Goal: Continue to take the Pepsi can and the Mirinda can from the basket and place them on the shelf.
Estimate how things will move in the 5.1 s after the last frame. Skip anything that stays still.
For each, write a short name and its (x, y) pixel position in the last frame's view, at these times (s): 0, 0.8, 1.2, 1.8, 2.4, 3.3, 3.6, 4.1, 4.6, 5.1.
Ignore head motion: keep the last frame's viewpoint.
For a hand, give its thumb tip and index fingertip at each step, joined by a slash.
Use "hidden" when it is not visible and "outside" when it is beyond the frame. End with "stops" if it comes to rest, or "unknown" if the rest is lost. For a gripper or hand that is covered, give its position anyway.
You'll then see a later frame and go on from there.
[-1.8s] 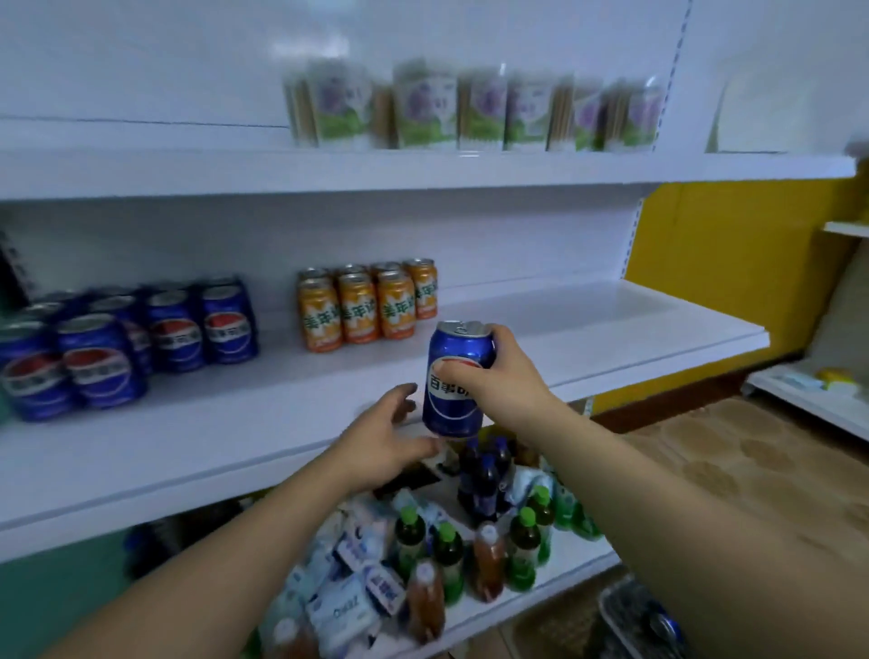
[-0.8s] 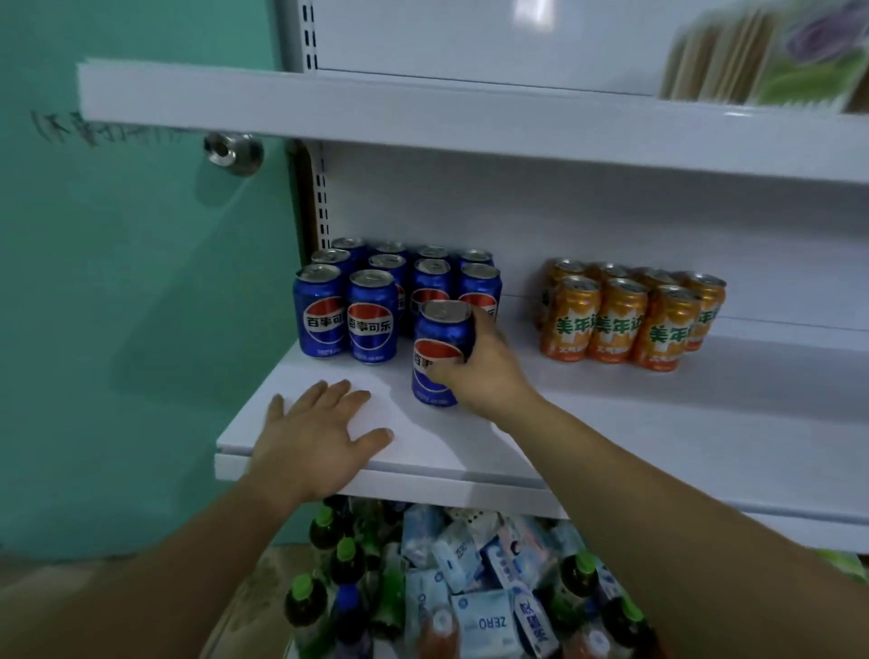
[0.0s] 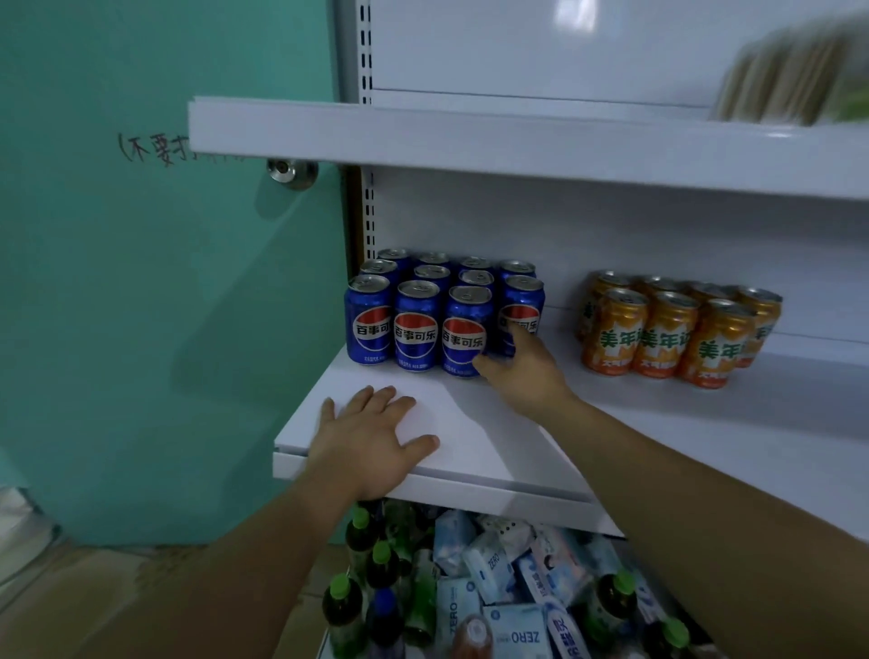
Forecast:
blue Pepsi can: outside outside outside outside outside outside outside (672, 449) (531, 390) (530, 368)
left hand: (431, 430)/(411, 388) outside outside outside outside outside outside (645, 535)/(595, 441) (461, 441)/(441, 397) (460, 439)/(440, 393)
right hand: (473, 356)/(497, 322) outside outside outside outside outside outside (660, 436)/(699, 383) (518, 384)/(553, 338) (518, 347)/(544, 306)

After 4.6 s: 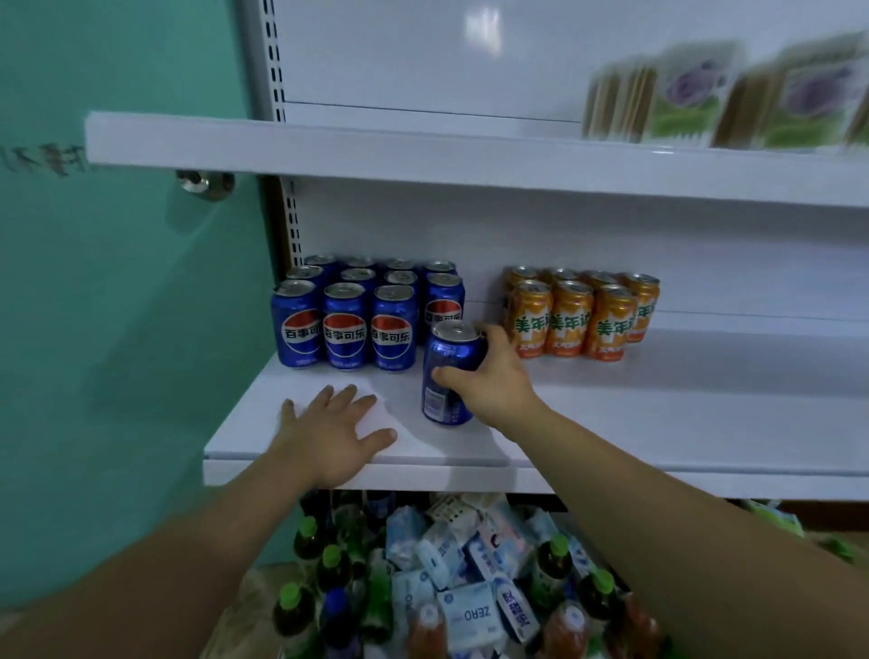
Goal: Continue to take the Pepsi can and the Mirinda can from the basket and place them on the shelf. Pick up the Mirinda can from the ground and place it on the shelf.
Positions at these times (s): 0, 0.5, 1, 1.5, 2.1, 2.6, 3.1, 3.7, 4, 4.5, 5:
blue Pepsi can: (451, 372) (449, 354) (448, 350) (452, 351) (445, 331) stops
left hand: (392, 427)/(373, 390) (391, 426)/(372, 387) (392, 424)/(373, 387) (391, 424)/(372, 386) (391, 424)/(372, 386) (389, 425)/(370, 386) (580, 466)/(549, 420) outside outside outside outside
right hand: (438, 368)/(467, 325) (436, 336)/(458, 298) (445, 339)/(460, 300) (437, 351)/(463, 311) (429, 348)/(460, 301) (440, 356)/(477, 325) (796, 465)/(840, 436) outside outside outside outside

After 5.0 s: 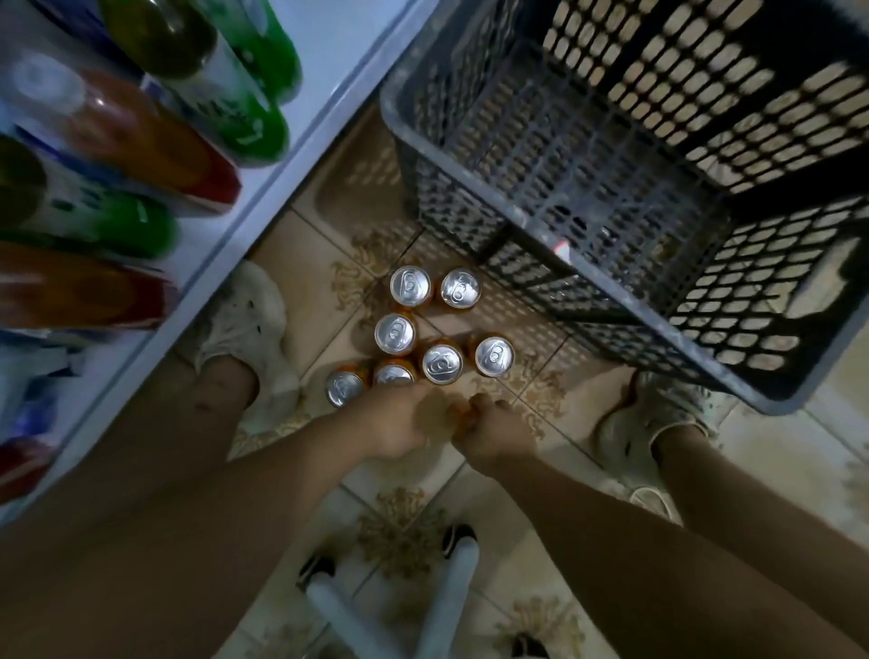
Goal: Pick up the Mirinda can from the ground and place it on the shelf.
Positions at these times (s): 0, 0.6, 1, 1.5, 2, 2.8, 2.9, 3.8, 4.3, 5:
orange Mirinda can: (459, 416) (434, 591) hidden hidden hidden hidden hidden hidden hidden hidden
left hand: (427, 436)/(437, 390) outside/(464, 332) unknown

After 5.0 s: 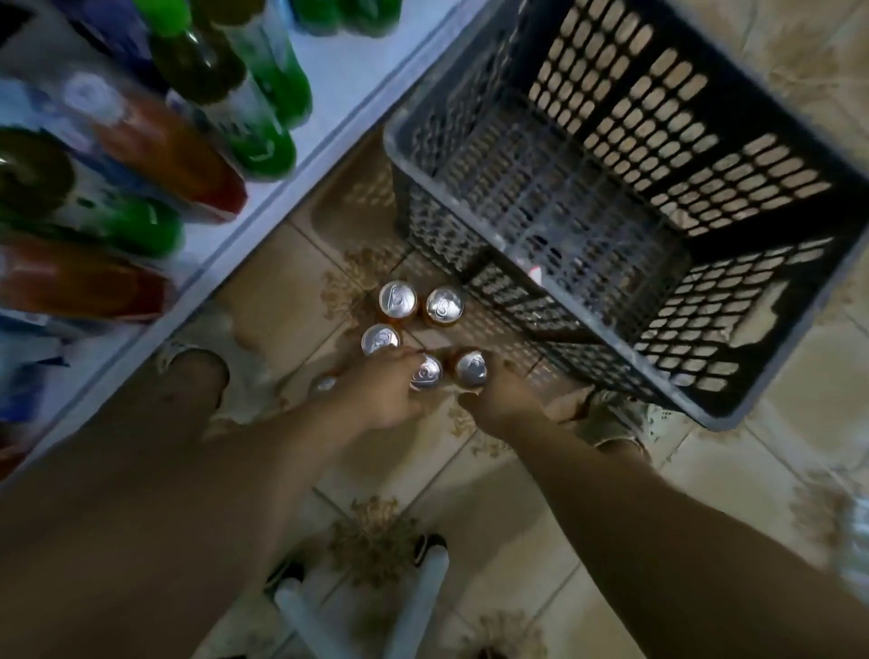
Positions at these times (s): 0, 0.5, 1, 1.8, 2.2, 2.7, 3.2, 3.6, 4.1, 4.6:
left hand: (444, 401)/(431, 362) (440, 398)/(440, 341) unknown
right hand: (457, 398)/(480, 355) (453, 373)/(485, 329) unknown

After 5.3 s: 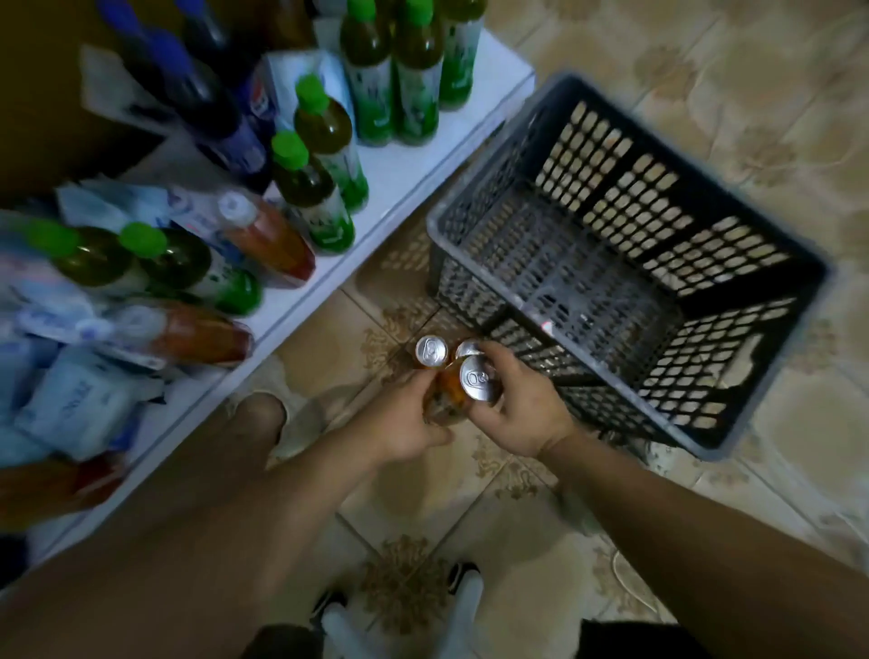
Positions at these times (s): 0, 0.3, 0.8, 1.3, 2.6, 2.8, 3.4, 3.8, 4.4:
orange Mirinda can: (462, 387) (433, 335) hidden hidden hidden hidden hidden hidden hidden
orange Mirinda can: (430, 352) (430, 352) (430, 352) (430, 352) (430, 352) (430, 352) (430, 352) (430, 352) (416, 341)
left hand: (456, 438)/(447, 376) (448, 442)/(414, 296) unknown
right hand: (465, 401)/(477, 342) (476, 353)/(497, 228) unknown

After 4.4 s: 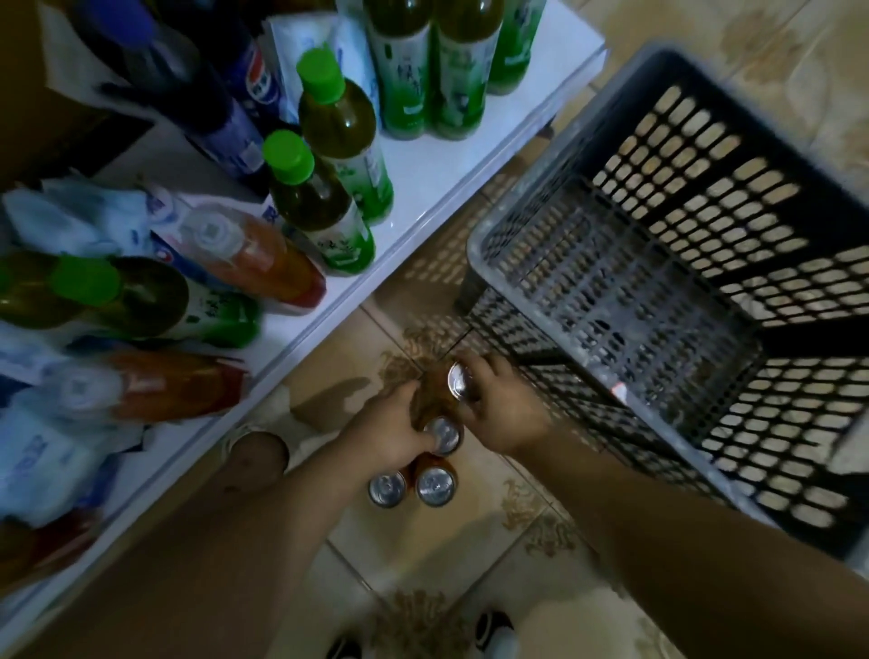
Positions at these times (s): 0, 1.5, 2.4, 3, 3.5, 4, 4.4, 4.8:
orange Mirinda can: (504, 398) (504, 398) (504, 398) (504, 398) (504, 398) (490, 388) (482, 403) (595, 330)

